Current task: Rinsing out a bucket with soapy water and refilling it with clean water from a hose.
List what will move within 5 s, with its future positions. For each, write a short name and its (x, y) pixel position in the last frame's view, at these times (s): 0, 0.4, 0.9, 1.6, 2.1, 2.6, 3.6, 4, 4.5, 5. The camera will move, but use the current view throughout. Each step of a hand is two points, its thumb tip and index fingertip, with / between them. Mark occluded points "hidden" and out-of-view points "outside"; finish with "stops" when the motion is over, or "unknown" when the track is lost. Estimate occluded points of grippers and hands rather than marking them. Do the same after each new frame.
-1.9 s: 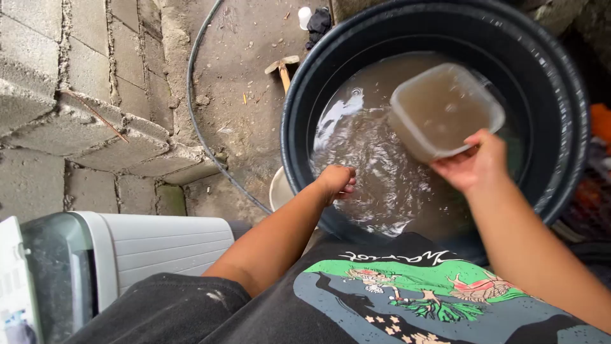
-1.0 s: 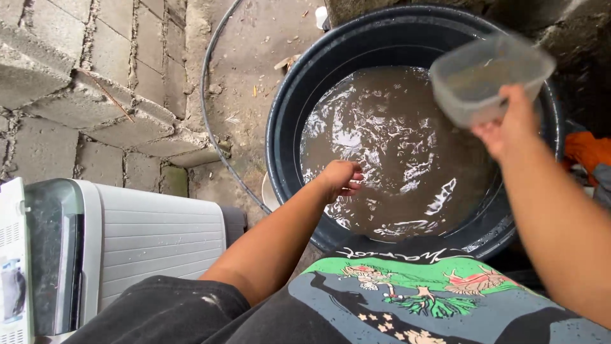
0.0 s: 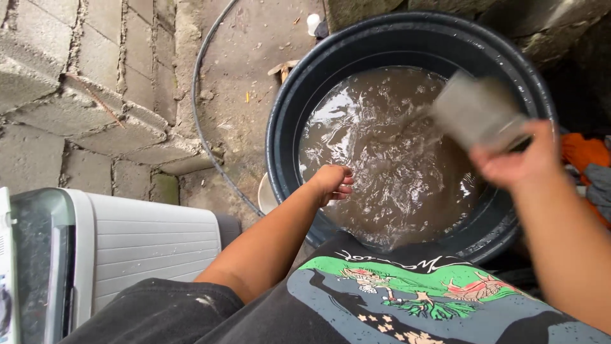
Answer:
clear square plastic container: (479, 115) (502, 35) (426, 198) (535, 31) (455, 174) (418, 192) (448, 161) (424, 194) (555, 19) (454, 164)
right hand: (524, 123)/(496, 129) (570, 42)/(515, 70) (419, 200)/(458, 200) (590, 42)/(520, 66) (441, 172)/(488, 179) (441, 200)/(437, 206) (436, 180)/(481, 169) (437, 198)/(436, 205) (609, 24)/(565, 47) (438, 180)/(485, 171)

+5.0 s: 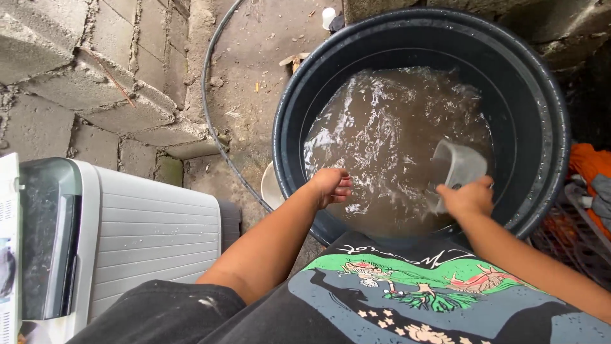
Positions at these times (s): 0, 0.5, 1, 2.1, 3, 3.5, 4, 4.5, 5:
clear square plastic container: (456, 174) (475, 125) (447, 141) (486, 65) (456, 132) (427, 141) (429, 180) (496, 177) (503, 184)
left hand: (347, 173)/(349, 179) (346, 173)/(349, 178) (348, 171)/(351, 178) (350, 175)/(353, 181) (351, 179)/(353, 186) (355, 177)/(358, 183) (367, 193)/(367, 198) (311, 150)/(286, 142) (291, 145)/(264, 140)
right hand: (439, 188)/(486, 184) (520, 140)/(486, 148) (467, 137)/(467, 151) (544, 75)/(487, 105) (491, 150)/(457, 157) (459, 140)/(436, 157) (454, 195)/(464, 197) (548, 174)/(548, 193) (542, 177)/(547, 190)

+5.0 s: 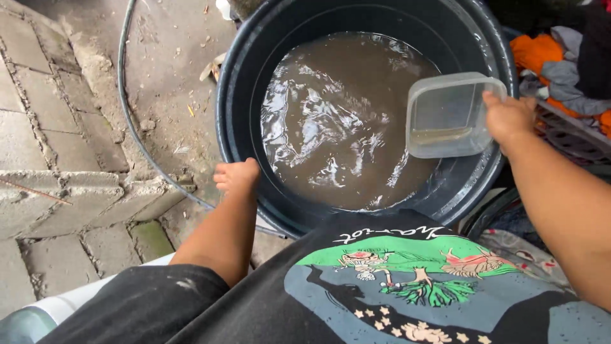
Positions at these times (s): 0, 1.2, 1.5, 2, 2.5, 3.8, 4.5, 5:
clear square plastic container: (454, 116) (371, 139) (427, 116) (589, 194) hidden (351, 104) (602, 159) (437, 100)
left hand: (248, 167)/(220, 173) (281, 172)/(250, 158) (282, 171)/(258, 161) (279, 174)/(247, 165) (280, 174)/(242, 162) (285, 188)/(248, 166) (278, 180)/(244, 171) (276, 181)/(245, 170)
right hand: (485, 96)/(494, 105) (392, 162)/(381, 149) (443, 152)/(432, 134) outside/(583, 218) unknown

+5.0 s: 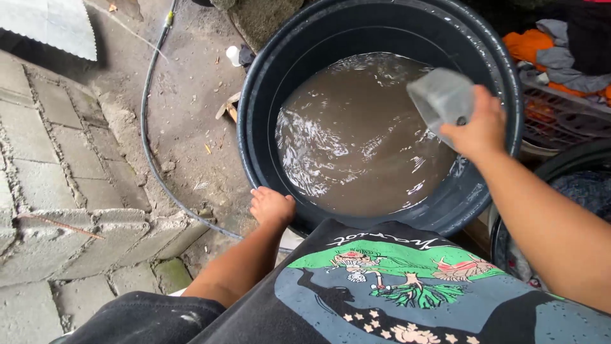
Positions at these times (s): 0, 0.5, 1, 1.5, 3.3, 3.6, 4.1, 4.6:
clear square plastic container: (444, 105) (376, 188) (538, 103) outside outside (413, 107) (378, 187) (538, 146)
right hand: (447, 123)/(481, 92) (400, 181)/(402, 184) (558, 147)/(531, 122) outside/(587, 129) outside (421, 134)/(448, 97) (411, 188)/(408, 189) (572, 184)/(547, 164)

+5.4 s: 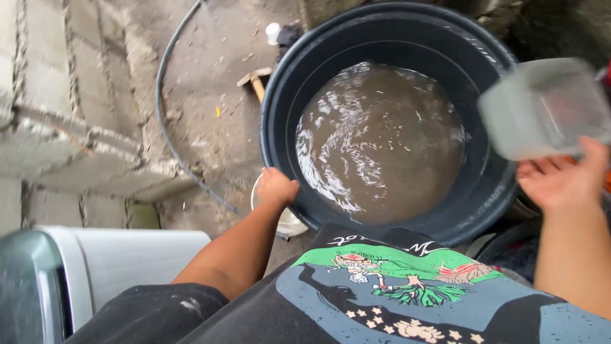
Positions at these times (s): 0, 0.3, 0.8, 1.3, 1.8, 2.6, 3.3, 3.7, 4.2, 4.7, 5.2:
clear square plastic container: (546, 109) (444, 161) (345, 161) (301, 127) (296, 136) (277, 136) (350, 101) (419, 173) (355, 146) (291, 115) (284, 118)
left hand: (295, 182)/(270, 170) (301, 190)/(270, 169) (305, 199)/(292, 179) (303, 197)/(295, 187) (302, 193)/(295, 187) stops
right hand: (576, 145)/(557, 142) (431, 165)/(475, 156) (371, 169)/(371, 169) (327, 128)/(327, 131) (309, 138)/(320, 127) (287, 146)/(307, 113) (353, 129)/(381, 92) (410, 191)/(444, 166) (372, 161)/(371, 159) (311, 114)/(312, 111) (295, 119)/(305, 97)

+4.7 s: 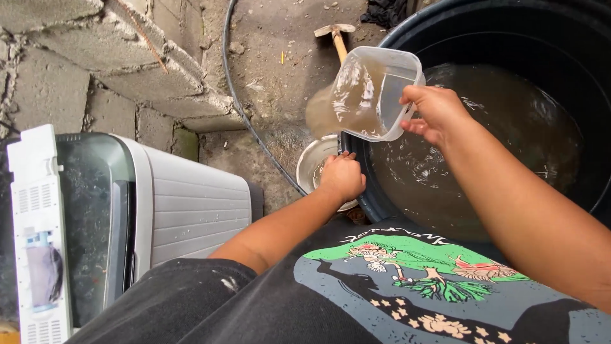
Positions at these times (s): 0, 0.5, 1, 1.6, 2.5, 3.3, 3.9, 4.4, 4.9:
clear square plastic container: (377, 94) (370, 96) (341, 77) (545, 159) (407, 98) (386, 66) (388, 50) (505, 198) (431, 105)
right hand: (402, 99)/(402, 94) (384, 101)/(401, 76) (361, 108)/(385, 52) (517, 170)/(580, 154) (444, 108)/(440, 110) (403, 72)/(418, 49) (404, 93)/(443, 31) (489, 193)/(550, 198) (455, 132)/(450, 122)

